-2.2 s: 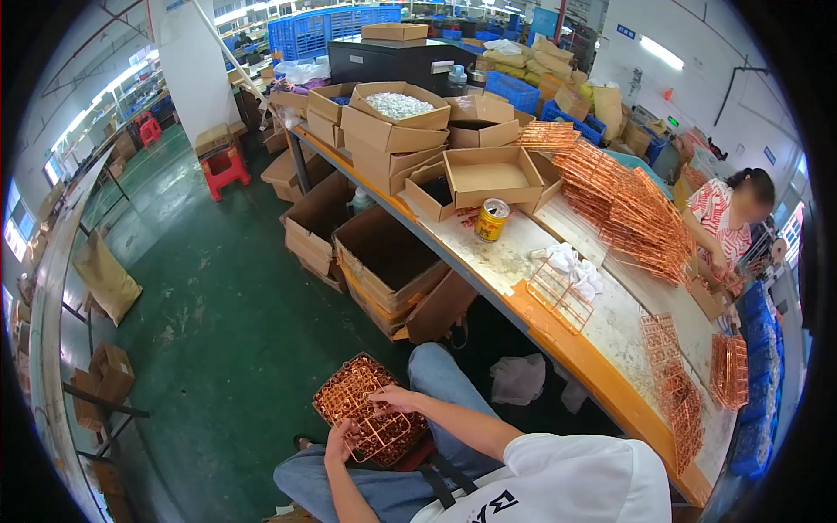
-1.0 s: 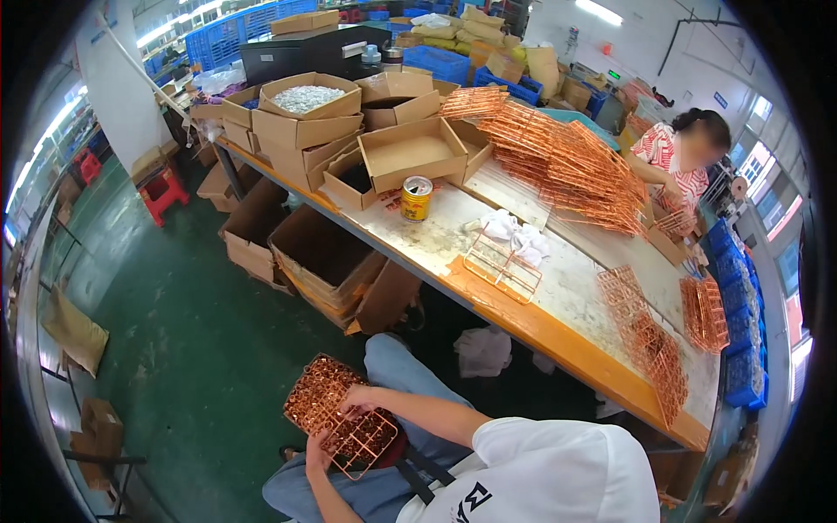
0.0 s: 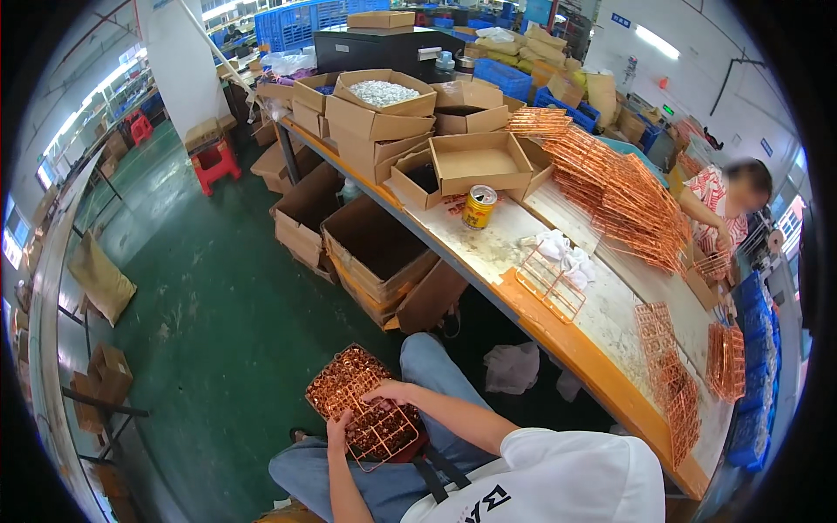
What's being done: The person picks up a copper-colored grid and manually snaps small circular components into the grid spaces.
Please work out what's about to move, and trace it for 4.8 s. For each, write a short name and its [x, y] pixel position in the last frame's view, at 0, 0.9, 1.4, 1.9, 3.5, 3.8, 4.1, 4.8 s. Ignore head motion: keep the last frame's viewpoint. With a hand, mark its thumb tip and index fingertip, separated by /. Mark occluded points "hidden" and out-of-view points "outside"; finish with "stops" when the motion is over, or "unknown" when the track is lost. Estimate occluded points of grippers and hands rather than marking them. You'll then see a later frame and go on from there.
copper-colored plastic grid with rings: [657, 336] [657, 336] [657, 336] [657, 336] [657, 336] [646, 337] [668, 328] [392, 360]
left hand: [348, 411]/[349, 415] [353, 411]/[351, 407] [338, 405]/[344, 401] [331, 401]/[338, 397] [278, 417]/[274, 411] [310, 387]/[312, 389] [453, 345]/[462, 343] [396, 404]/[375, 395]
right hand: [362, 399]/[370, 400] [375, 395]/[370, 390] [371, 389]/[363, 386] [365, 381]/[360, 378] [630, 303]/[637, 292] [655, 359]/[672, 346] [678, 341]/[675, 339] [436, 385]/[431, 378]

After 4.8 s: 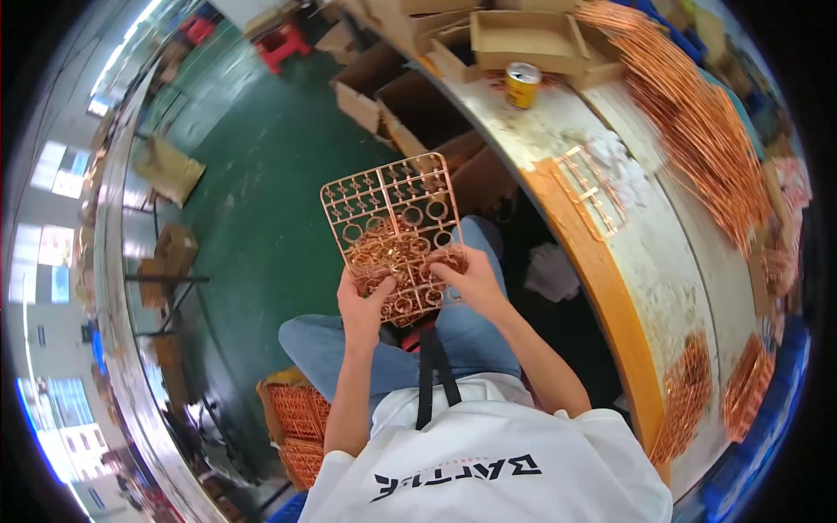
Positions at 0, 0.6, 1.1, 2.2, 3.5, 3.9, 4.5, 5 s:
copper-colored plastic grid with rings: [394, 235] [377, 267] [382, 264] [416, 279] [387, 263] [389, 261] [384, 251] [391, 259]
left hand: [392, 279]/[375, 266] [377, 281]/[363, 279] [374, 285]/[373, 278] [400, 291]/[405, 293] [377, 279]/[374, 273] [393, 287]/[384, 275] [394, 278]/[376, 266] [391, 291]/[378, 275]
right hand: [434, 270]/[433, 262] [394, 265]/[396, 270] [407, 264]/[401, 257] [451, 259]/[447, 269] [410, 263]/[411, 275] [413, 271]/[411, 270] [414, 262]/[411, 268] [407, 281]/[407, 281]

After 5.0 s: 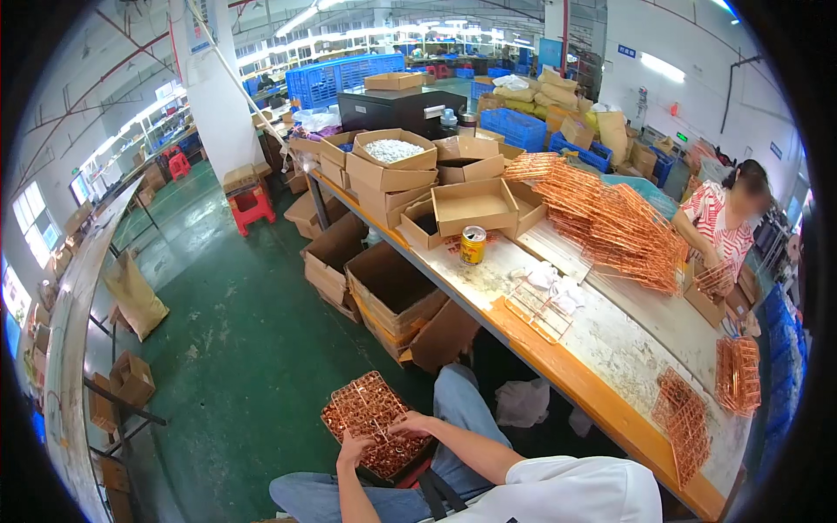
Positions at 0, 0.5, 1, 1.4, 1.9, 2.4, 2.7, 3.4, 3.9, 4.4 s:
copper-colored plastic grid with rings: [371, 411] [371, 412] [373, 413] [373, 412] [371, 417] [372, 410] [384, 419] [386, 429] [372, 419] [381, 427]
left hand: [374, 441]/[358, 428] [369, 433]/[353, 423] [373, 440]/[360, 427] [362, 434]/[358, 427] [366, 428]/[361, 428] [365, 427]/[361, 427] [357, 427]/[370, 436] [360, 428]/[367, 430] [369, 434]/[368, 434] [372, 431]/[371, 434]
right hand: [389, 430]/[388, 430] [389, 422]/[393, 427] [395, 432]/[389, 430] [399, 431]/[389, 429] [393, 426]/[384, 426] [392, 401]/[385, 409] [391, 417]/[388, 417] [393, 422]/[388, 423] [389, 421]/[392, 424] [386, 417]/[389, 422]

